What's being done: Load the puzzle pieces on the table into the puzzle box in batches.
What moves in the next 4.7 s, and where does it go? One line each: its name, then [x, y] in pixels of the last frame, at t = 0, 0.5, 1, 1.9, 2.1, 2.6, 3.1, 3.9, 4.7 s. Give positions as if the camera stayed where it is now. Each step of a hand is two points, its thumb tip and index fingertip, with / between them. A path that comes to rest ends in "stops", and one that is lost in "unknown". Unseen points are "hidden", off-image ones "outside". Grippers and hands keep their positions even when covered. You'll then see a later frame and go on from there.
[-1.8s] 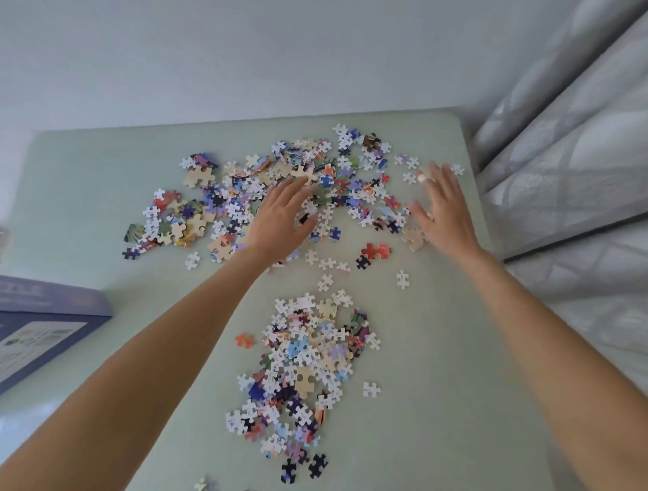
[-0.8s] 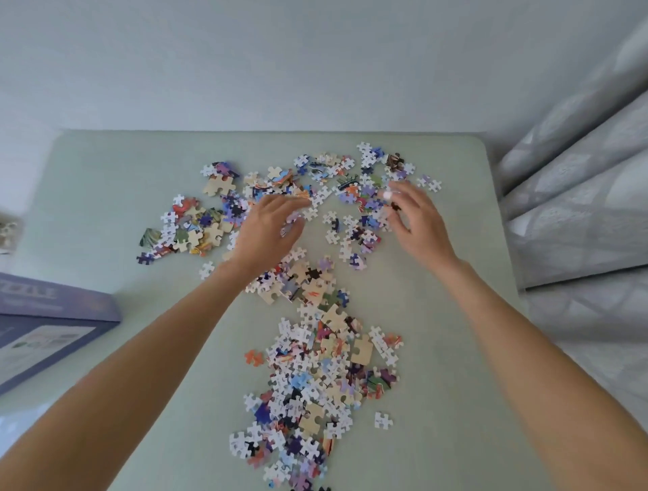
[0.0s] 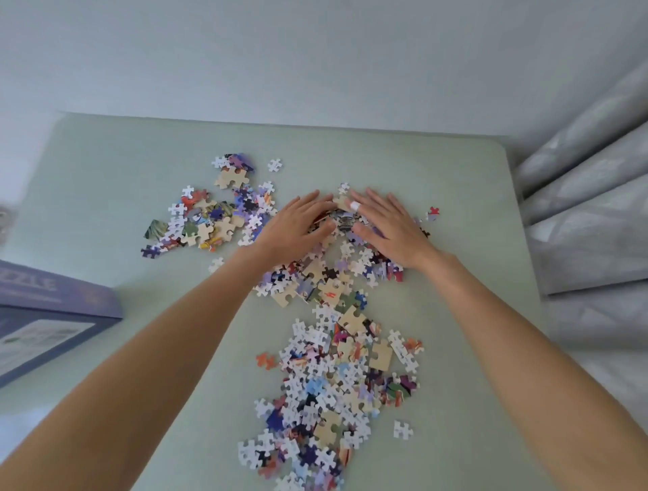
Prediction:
pile of jigsaw puzzle pieces: [324, 294] [323, 378] [322, 365] [307, 347] [300, 332] [312, 378] [307, 419] stops
left hand: [335, 220]/[338, 201] [328, 308]/[332, 289] [362, 255]/[360, 221] [189, 222]/[174, 198] [199, 206]/[180, 181] [258, 297]/[248, 258] [255, 437]/[244, 376] [257, 464]/[244, 398] [244, 462]/[239, 410]
right hand: [353, 223]/[346, 197] [389, 300]/[373, 282] [396, 266]/[405, 231] [266, 191]/[267, 163] [219, 165]/[217, 141] [256, 280]/[247, 252] [314, 426]/[305, 393] [276, 456]/[295, 375] [284, 433]/[289, 403]

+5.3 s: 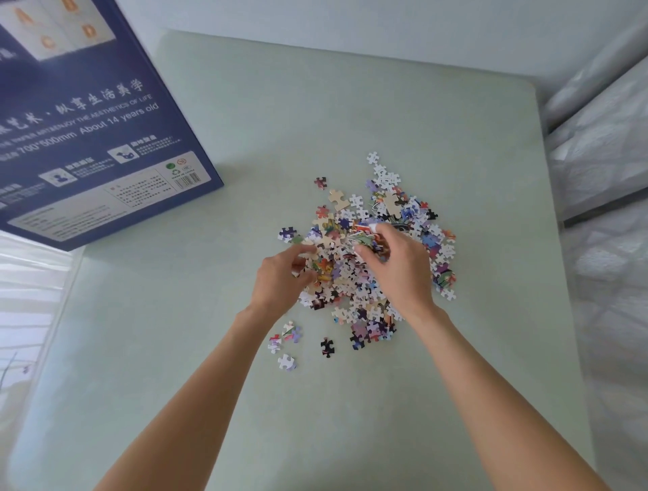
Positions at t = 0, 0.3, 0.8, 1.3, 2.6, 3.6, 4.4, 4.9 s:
handful of puzzle pieces: [312, 266] [312, 263] hidden outside hidden hidden hidden hidden
handful of puzzle pieces: [371, 238] [380, 239] [293, 60] hidden hidden hidden hidden hidden
right hand: [355, 244]/[368, 231] [364, 245]/[380, 241] [270, 84]/[287, 54] unknown

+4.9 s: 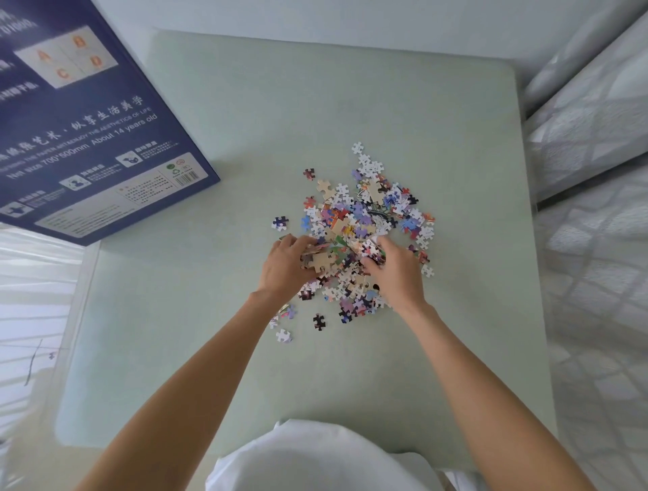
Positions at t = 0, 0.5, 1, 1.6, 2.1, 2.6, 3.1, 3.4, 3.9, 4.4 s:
handful of puzzle pieces: [318, 259] [318, 258] [304, 251] [191, 257] outside outside hidden hidden hidden hidden
handful of puzzle pieces: [369, 251] [357, 253] [358, 255] [237, 134] outside outside outside hidden hidden hidden
left hand: [315, 269]/[315, 239] [329, 267]/[311, 240] [309, 259]/[303, 248] [197, 266]/[199, 255] outside outside outside outside [208, 235]/[213, 202] [334, 283]/[310, 243]
right hand: [361, 255]/[374, 245] [344, 257]/[362, 254] [347, 258]/[361, 249] [213, 151]/[216, 105] outside outside outside outside [292, 243]/[290, 221] [356, 266]/[380, 234]

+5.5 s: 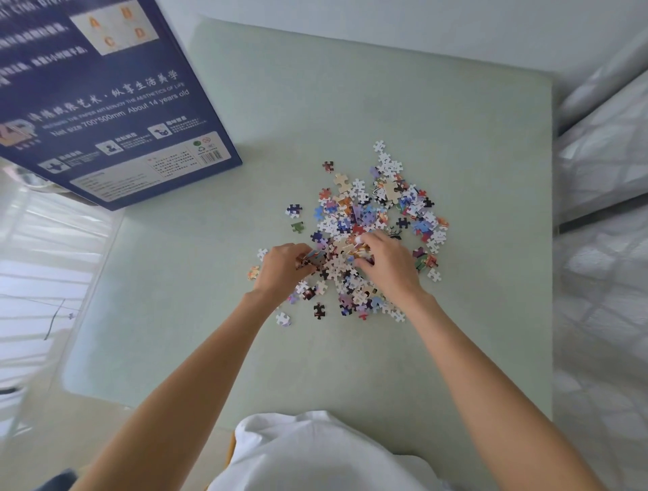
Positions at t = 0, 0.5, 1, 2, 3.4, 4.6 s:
handful of puzzle pieces: [309, 259] [309, 266] [309, 266] [273, 255] outside hidden
handful of puzzle pieces: [359, 253] [365, 267] [360, 272] [361, 257] outside hidden
left hand: [313, 266]/[312, 258] [316, 282]/[312, 246] [311, 270]/[313, 255] [283, 260]/[286, 251] outside [281, 240]/[288, 208]
right hand: [353, 258]/[359, 239] [352, 280]/[369, 244] [341, 285]/[363, 257] [346, 262]/[353, 244] outside [356, 271]/[356, 250]

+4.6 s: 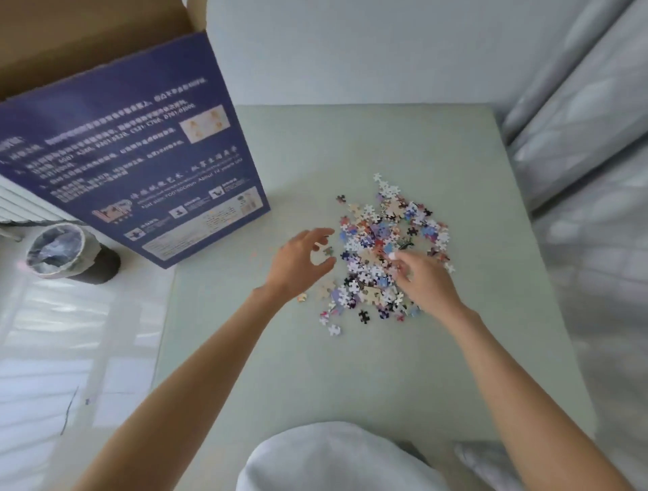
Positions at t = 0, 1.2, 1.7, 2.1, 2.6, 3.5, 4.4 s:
handful of puzzle pieces: hidden [340, 269] [324, 286] [325, 291] [306, 283] [72, 52] hidden
handful of puzzle pieces: hidden [380, 275] [374, 278] [386, 275] [386, 263] outside hidden
left hand: [334, 255]/[333, 230] [351, 273]/[341, 260] [333, 291]/[326, 280] [328, 296]/[325, 285] [311, 286]/[309, 275] [61, 54]/[69, 38] [48, 82]/[51, 68]
right hand: [394, 270]/[389, 254] [373, 293]/[376, 257] [373, 285]/[370, 262] [382, 278]/[384, 264] [380, 271]/[382, 257] outside [66, 48]/[67, 40]

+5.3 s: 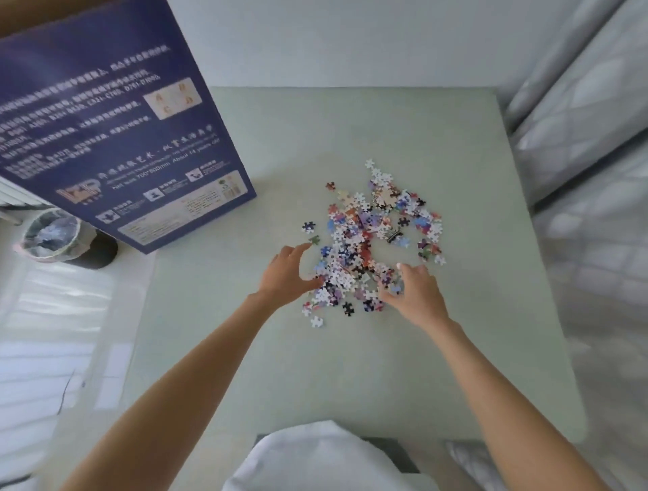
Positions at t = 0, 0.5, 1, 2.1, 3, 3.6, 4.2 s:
handful of puzzle pieces: hidden [330, 278] [333, 270] [347, 267] [264, 248] hidden hidden
handful of puzzle pieces: hidden [358, 273] [356, 265] [375, 287] [360, 246] outside hidden
left hand: [326, 280]/[310, 242] [344, 290]/[328, 250] [334, 276]/[336, 253] [345, 270]/[348, 254] [274, 250]/[285, 235] outside/[28, 10] [15, 40]/[23, 31]
right hand: [380, 291]/[397, 269] [344, 285]/[365, 251] [354, 272]/[357, 250] [365, 299]/[375, 271] [340, 253]/[342, 243] outside [17, 8]/[41, 9]

